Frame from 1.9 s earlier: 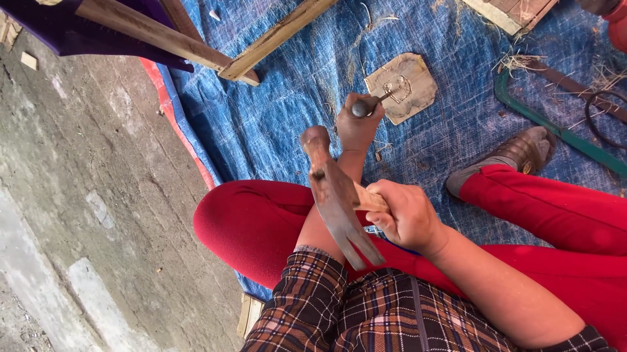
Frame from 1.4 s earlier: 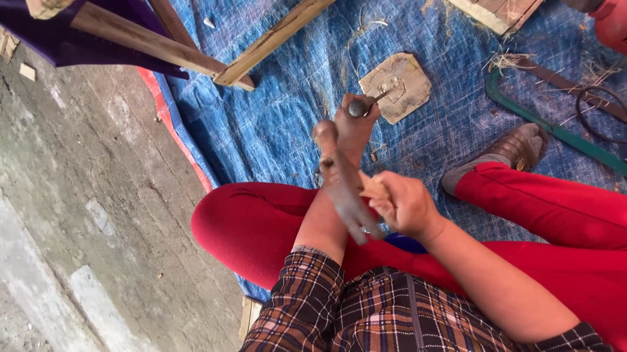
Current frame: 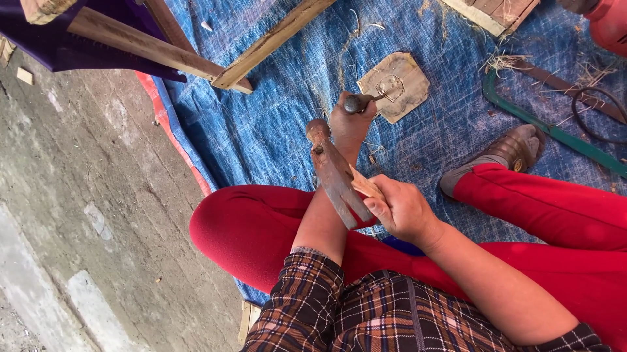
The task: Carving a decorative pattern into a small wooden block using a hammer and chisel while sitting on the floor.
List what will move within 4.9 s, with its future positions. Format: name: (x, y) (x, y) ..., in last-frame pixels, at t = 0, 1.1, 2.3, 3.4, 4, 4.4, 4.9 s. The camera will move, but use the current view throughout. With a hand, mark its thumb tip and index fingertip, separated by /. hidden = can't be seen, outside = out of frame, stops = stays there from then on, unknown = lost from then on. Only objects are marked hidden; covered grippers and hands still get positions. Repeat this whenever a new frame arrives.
claw hammer: (361, 186) (362, 199) (400, 151) (437, 153) stops
left hand: (375, 101)/(362, 102) (387, 99)/(368, 99) (388, 101)/(369, 93) (379, 102)/(366, 106) (381, 101)/(365, 107) stops
right hand: (368, 201)/(368, 194) (376, 210)/(374, 192) (399, 162)/(392, 171) (439, 136)/(422, 156) (436, 135)/(422, 157) stops

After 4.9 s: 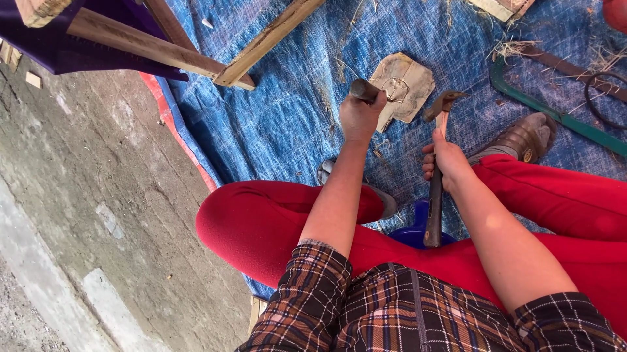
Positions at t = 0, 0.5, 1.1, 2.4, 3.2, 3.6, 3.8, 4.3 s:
claw hammer: (440, 143) (418, 157) (421, 131) (463, 117) (471, 120) (461, 115) (427, 145) (422, 144)
chisel with dark handle: (369, 94) (379, 94) (382, 93) (375, 92) (381, 92) stops
left hand: (386, 92)/(369, 99) (399, 98)/(381, 97) (403, 102)/(380, 97) (399, 94)/(378, 98) (404, 91)/(384, 103) (407, 96)/(388, 100) (401, 100)/(387, 92) (402, 97)/(389, 98)
right hand: (439, 126)/(427, 149) (423, 162)/(417, 147) (421, 147)/(424, 150) (462, 123)/(447, 145) (469, 116)/(451, 140) (457, 131)/(440, 145) (437, 164)/(441, 148) (427, 163)/(432, 150)

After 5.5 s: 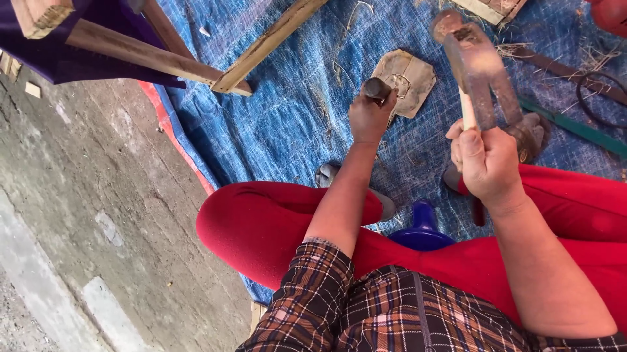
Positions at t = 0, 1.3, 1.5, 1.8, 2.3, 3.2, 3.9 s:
claw hammer: (470, 115) (409, 138) (384, 154) (395, 143) (385, 151) (358, 226) (363, 214)
chisel with dark handle: (377, 91) (379, 96) (384, 92) (384, 102) (381, 110) (376, 100) (374, 94)
left hand: (396, 92)/(380, 90) (396, 100)/(382, 105) (402, 94)/(385, 96) (368, 85)/(369, 92) (394, 106)/(385, 108) (396, 102)/(381, 90) (394, 94)/(380, 90)
right hand: (468, 131)/(452, 139) (415, 159)/(419, 155) (391, 176)/(402, 168) (393, 165)/(406, 164) (393, 165)/(404, 167) (367, 243)/(371, 216) (373, 233)/(373, 210)

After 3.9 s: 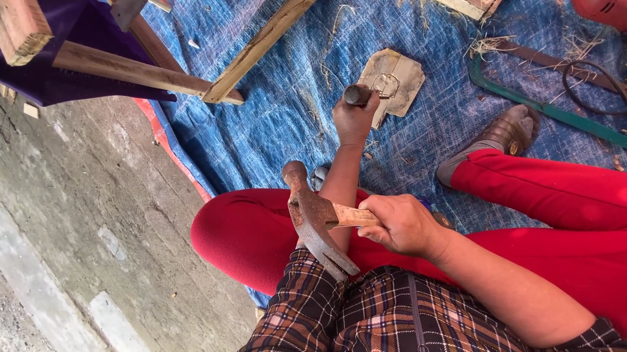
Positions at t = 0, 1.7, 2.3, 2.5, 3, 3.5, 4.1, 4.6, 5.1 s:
claw hammer: (351, 216) (370, 183) (365, 181) (361, 193) (361, 191) (394, 180) (430, 143) (423, 131) (416, 134)
chisel with dark handle: (360, 96) (378, 101) (372, 96) (370, 99) (371, 100) (380, 100) (381, 98) (385, 93) (379, 96)
left hand: (379, 94)/(366, 91) (402, 100)/(385, 96) (397, 99)/(382, 96) (395, 97)/(378, 96) (398, 99)/(380, 99) (402, 99)/(385, 101) (401, 105)/(390, 87) (397, 108)/(391, 96) (394, 100)/(386, 97)
right hand: (360, 235)/(361, 212) (378, 195)/(385, 185) (374, 196)/(378, 186) (371, 207)/(375, 195) (371, 206)/(374, 195) (410, 193)/(401, 186) (437, 159)/(428, 155) (431, 151)/(431, 159) (424, 149)/(430, 157)

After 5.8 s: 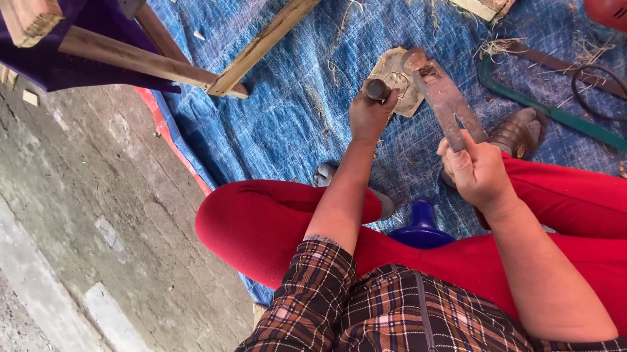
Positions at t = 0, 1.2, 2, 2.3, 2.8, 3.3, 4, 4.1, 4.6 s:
claw hammer: (455, 119) (452, 152) (437, 136) (470, 121) (463, 118) (456, 116) (432, 141) (423, 139) (416, 143)
chisel with dark handle: (378, 91) (393, 93) (384, 93) (379, 93) (378, 92) (379, 94) (389, 91) (387, 94) (382, 99)
left hand: (397, 93)/(385, 92) (409, 97)/(386, 82) (398, 102)/(387, 102) (396, 94)/(383, 97) (395, 93)/(383, 95) (402, 95)/(388, 99) (403, 91)/(397, 98) (403, 90)/(395, 104) (394, 99)/(389, 104)
right hand: (453, 149)/(442, 152) (441, 163)/(439, 157) (437, 159)/(445, 139) (472, 139)/(449, 149) (463, 137)/(445, 149) (457, 140)/(442, 151) (435, 154)/(433, 160) (429, 149)/(435, 161) (427, 159)/(432, 162)

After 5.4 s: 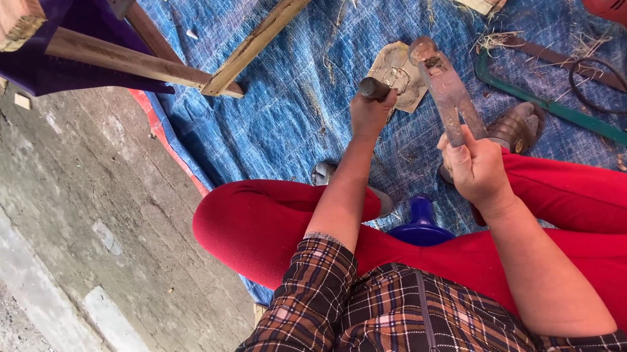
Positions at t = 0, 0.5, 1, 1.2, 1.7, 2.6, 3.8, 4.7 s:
claw hammer: (452, 115) (441, 134) (401, 158) (413, 138) (461, 159) (449, 157) (422, 160) (422, 160)
chisel with dark handle: (376, 91) (380, 93) (379, 100) (372, 99) (329, 108) (348, 103) (355, 120) (300, 80)
left hand: (397, 91)/(384, 92) (402, 91)/(386, 98) (396, 102)/(382, 99) (386, 96)/(383, 99) (331, 100)/(332, 106) (358, 110)/(356, 112) (366, 116)/(362, 117) (327, 76)/(313, 79)
right hand: (457, 137)/(441, 149) (444, 155)/(433, 150) (408, 166)/(411, 165) (413, 149)/(414, 157) (447, 132)/(445, 145) (449, 145)/(469, 133) (451, 88)/(465, 70) (428, 70)/(430, 41)

